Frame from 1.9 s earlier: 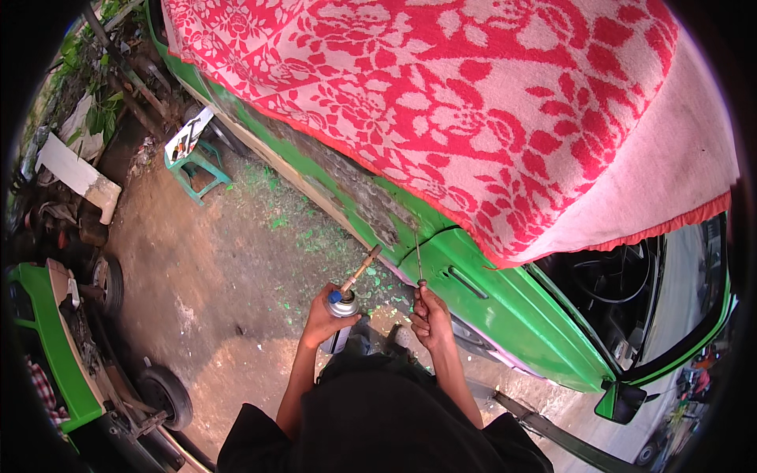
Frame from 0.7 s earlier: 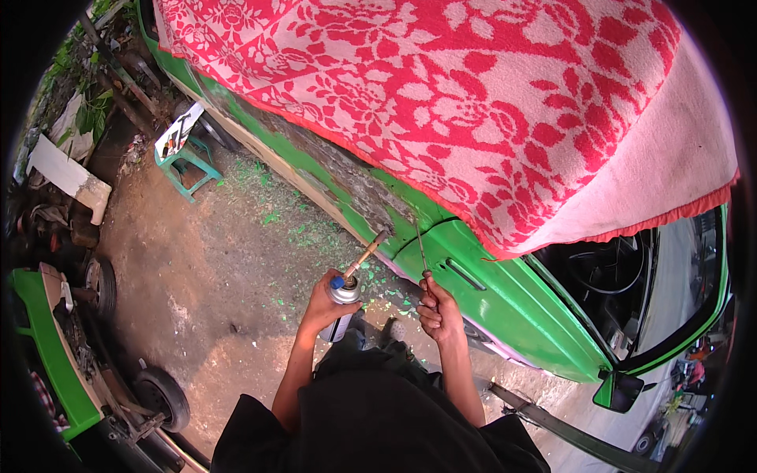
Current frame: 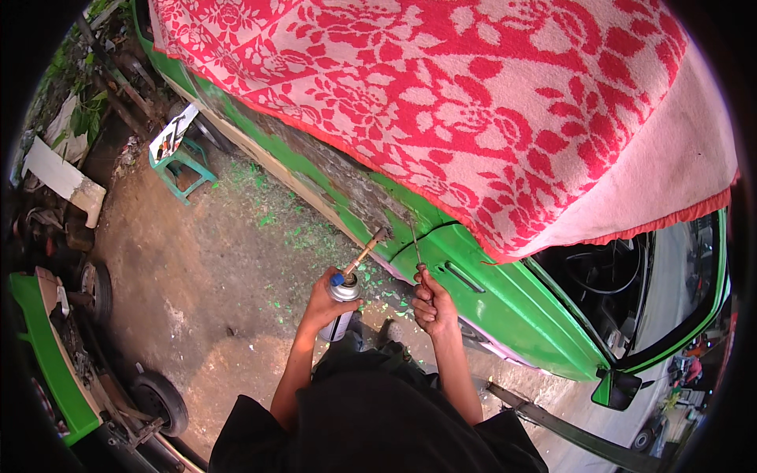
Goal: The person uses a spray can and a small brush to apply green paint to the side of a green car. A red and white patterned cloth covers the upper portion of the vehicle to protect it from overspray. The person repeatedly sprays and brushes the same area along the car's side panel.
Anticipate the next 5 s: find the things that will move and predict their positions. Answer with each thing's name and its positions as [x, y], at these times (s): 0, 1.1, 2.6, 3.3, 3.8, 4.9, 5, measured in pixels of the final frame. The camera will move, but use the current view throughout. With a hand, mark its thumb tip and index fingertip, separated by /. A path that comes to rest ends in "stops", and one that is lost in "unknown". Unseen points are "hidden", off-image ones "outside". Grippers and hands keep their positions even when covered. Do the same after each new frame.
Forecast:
gas canister with torch nozzle: [344, 286] [332, 291] [376, 286] [356, 295] [355, 314] [328, 301] [326, 298]
thin scraper with red handle: [420, 263] [427, 267] [445, 263] [419, 247] [433, 267] [413, 259] [401, 250]
left hand: [361, 303]/[346, 284] [350, 306]/[335, 288] [396, 298]/[375, 283] [378, 304]/[356, 293] [379, 319]/[358, 307] [353, 308]/[331, 296] [351, 309]/[329, 295]
right hand: [429, 271]/[423, 279] [431, 278]/[424, 287] [456, 275]/[441, 274] [427, 259]/[416, 261] [436, 275]/[427, 278] [414, 271]/[406, 274] [408, 266]/[401, 268]

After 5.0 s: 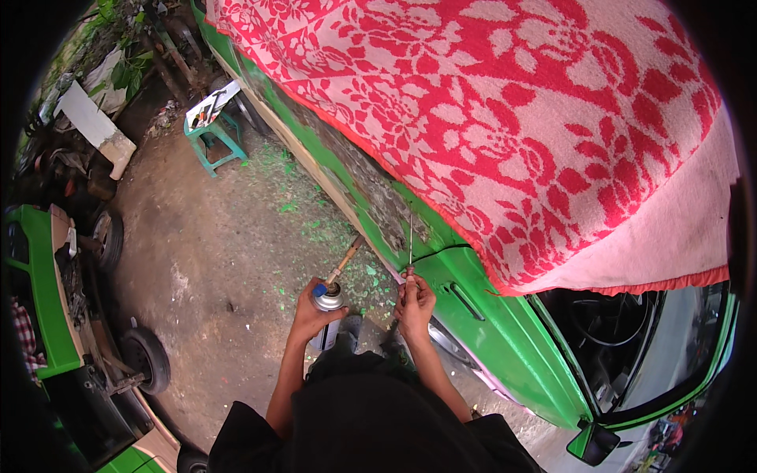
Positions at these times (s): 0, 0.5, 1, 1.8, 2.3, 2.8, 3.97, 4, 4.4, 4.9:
gas canister with torch nozzle: [328, 296] [326, 287] [361, 287] [370, 284] [341, 289] [358, 288] [338, 302] stops
thin scraper with red handle: [410, 264] [411, 261] [443, 290] [455, 278] [432, 270] [446, 282] [442, 291] [438, 287] [434, 285] [432, 282]
left hand: [349, 310]/[331, 293] [346, 304]/[332, 284] [374, 305]/[362, 286] [383, 304]/[372, 282] [360, 305]/[345, 286] [373, 306]/[360, 284] [359, 315]/[342, 298] stops
right hand: [414, 280]/[407, 281] [415, 275]/[406, 276] [448, 309]/[439, 306] [465, 290]/[455, 291] [438, 282]/[431, 284] [453, 298]/[444, 301] [443, 303]/[435, 305] [442, 302]/[433, 303] [438, 297]/[429, 298] [434, 292]/[424, 293]

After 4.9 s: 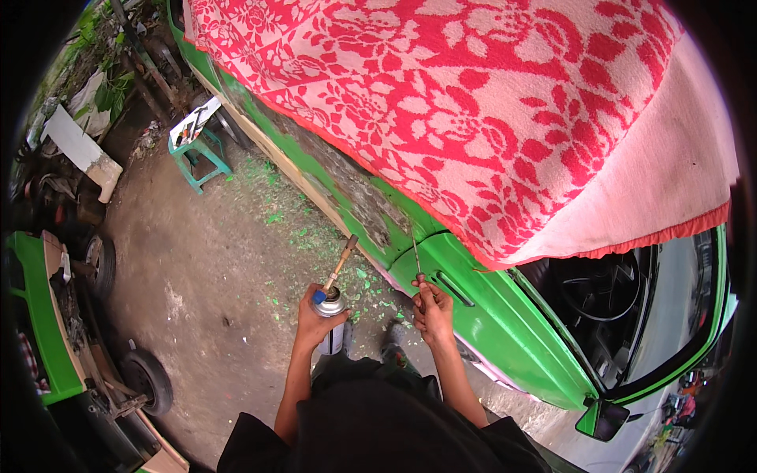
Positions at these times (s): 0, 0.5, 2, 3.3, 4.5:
gas canister with torch nozzle: [328, 302] [328, 299] [335, 297] [333, 296] [345, 298]
left hand: [350, 313]/[331, 297] [350, 311]/[331, 295] [354, 310]/[337, 293] [352, 309]/[335, 292] [361, 314]/[346, 294]
right hand: [421, 280]/[412, 282] [419, 278]/[411, 281] [424, 278]/[416, 282] [417, 275]/[408, 278] [433, 292]/[424, 295]

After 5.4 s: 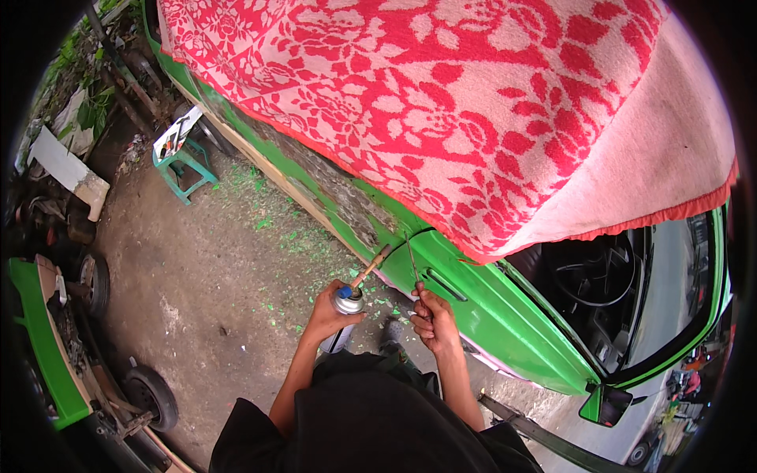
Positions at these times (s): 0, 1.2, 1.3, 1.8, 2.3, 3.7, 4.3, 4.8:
gas canister with torch nozzle: [348, 299] [342, 301] [342, 303] [343, 302] [348, 296] [346, 307] [339, 303] [323, 298]
left hand: [363, 315]/[349, 296] [360, 317]/[344, 300] [360, 317]/[344, 299] [360, 318]/[344, 300] [366, 312]/[350, 294] [371, 316]/[349, 303] [360, 315]/[341, 299] [343, 311]/[325, 297]

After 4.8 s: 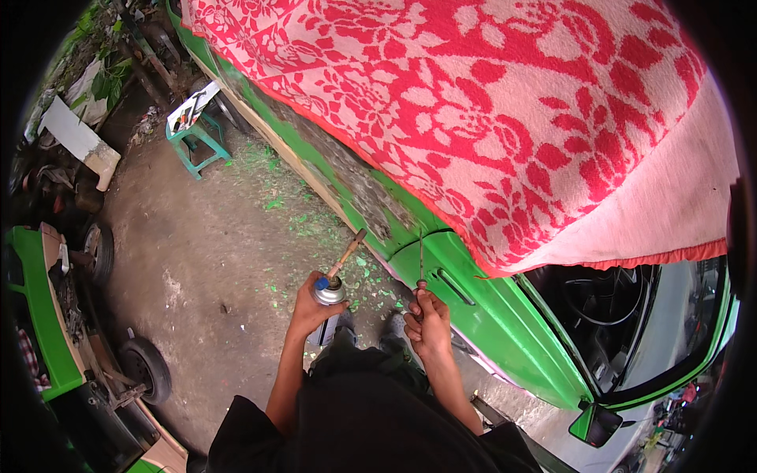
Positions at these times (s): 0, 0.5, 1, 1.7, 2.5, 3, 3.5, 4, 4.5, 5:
gas canister with torch nozzle: [329, 290] [339, 288] [340, 292] [359, 287] [318, 280] [332, 296] [337, 292] [347, 302] [342, 297] [344, 296]
thin scraper with red handle: [422, 277] [410, 266] [423, 285] [424, 285] [409, 269] [429, 286] stops
left hand: [349, 305]/[331, 288] [357, 306]/[342, 283] [355, 309]/[341, 290] [371, 304]/[360, 284] [338, 297]/[321, 281] [353, 310]/[335, 294] [356, 308]/[340, 290] [366, 319]/[351, 297] [362, 314]/[345, 293] [363, 312]/[346, 292]
right hand: [423, 291]/[418, 293] [414, 277]/[409, 282] [429, 299]/[422, 302] [429, 296]/[419, 301] [419, 284]/[413, 289] [433, 296]/[427, 303] [438, 291]/[431, 298] [438, 286]/[430, 293] [434, 291]/[427, 297] [440, 289]/[434, 299]

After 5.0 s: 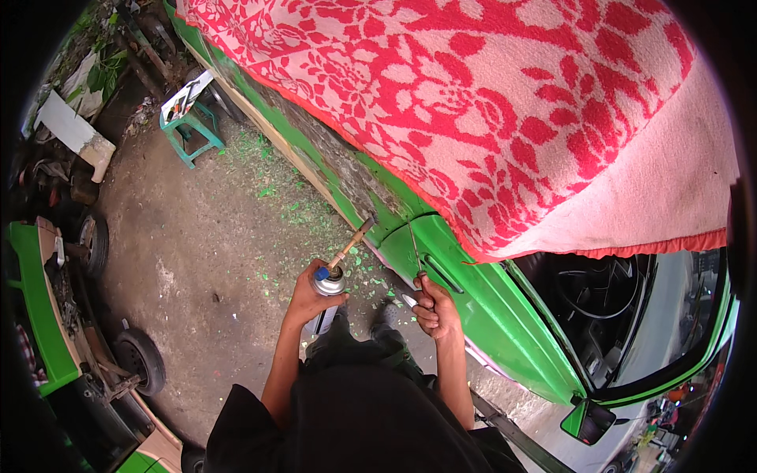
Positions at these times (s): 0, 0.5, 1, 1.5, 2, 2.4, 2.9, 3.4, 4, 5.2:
gas canister with torch nozzle: [329, 280] [325, 289] [339, 295] [338, 287] [339, 282] [350, 271] [349, 267] [344, 266] [337, 275] [336, 275]
thin scraper with red handle: [419, 267] [419, 266] [420, 264] [404, 251] [417, 269] [421, 267] [422, 263] [427, 262] [418, 267] [415, 268]
left hand: [348, 297]/[332, 276] [346, 305]/[328, 286] [359, 310]/[342, 291] [359, 303]/[341, 285] [358, 298]/[341, 280] [366, 290]/[351, 268] [365, 287]/[352, 266] [359, 286]/[346, 265] [357, 292]/[342, 271] [353, 294]/[341, 270]
right hand: [427, 275]/[421, 286] [423, 273]/[417, 284] [428, 271]/[422, 282] [415, 254]/[411, 267] [422, 277]/[417, 286] [425, 280]/[420, 286] [426, 274]/[421, 282] [429, 273]/[425, 282] [419, 276]/[415, 286] [420, 275]/[413, 287]

